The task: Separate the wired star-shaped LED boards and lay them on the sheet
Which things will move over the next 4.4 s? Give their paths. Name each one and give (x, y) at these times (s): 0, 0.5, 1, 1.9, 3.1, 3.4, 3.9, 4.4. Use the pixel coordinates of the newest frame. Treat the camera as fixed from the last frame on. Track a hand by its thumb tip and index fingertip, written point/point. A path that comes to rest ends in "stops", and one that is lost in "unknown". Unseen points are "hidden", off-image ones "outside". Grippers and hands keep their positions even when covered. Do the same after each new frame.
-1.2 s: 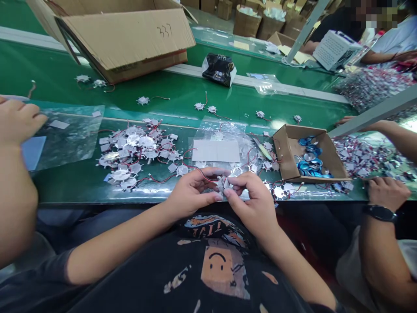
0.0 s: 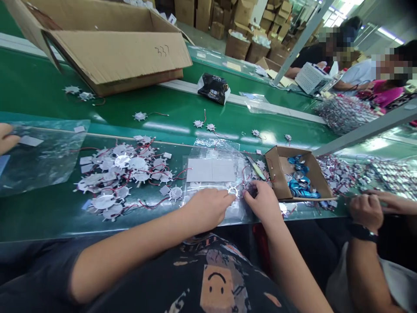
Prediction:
star-shaped LED board with red wire: hidden (221, 214) (205, 193) (219, 198) (218, 198) (218, 199) (219, 197) (211, 179)
small white adhesive pad: hidden hidden hidden hidden hidden hidden (242, 171) (230, 191)
left hand: (222, 207)/(235, 198) (217, 228)/(225, 208) (216, 186)/(218, 185) (223, 205)/(230, 197) (222, 205)/(229, 195) (222, 205)/(230, 194) (223, 204)/(230, 193) (206, 191)/(216, 171)
right hand: (247, 191)/(250, 184) (249, 188)/(251, 183) (230, 191)/(230, 175) (236, 165)/(233, 162) (234, 161)/(233, 163) (233, 162)/(234, 163) (237, 170)/(236, 171) (234, 194)/(236, 196)

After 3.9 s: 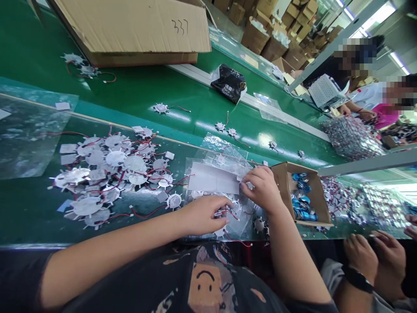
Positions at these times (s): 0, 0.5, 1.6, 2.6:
star-shaped LED board with red wire: (221, 212) (220, 197) (224, 217) (227, 215)
small white adhesive pad: (248, 185) (242, 217) (229, 221) (229, 214)
left hand: (225, 221)/(233, 209) (213, 211)/(225, 186) (228, 229)/(231, 208) (227, 232)/(231, 209)
right hand: (243, 184)/(242, 184) (246, 222)/(249, 225) (235, 228)/(236, 233) (240, 211)/(236, 217)

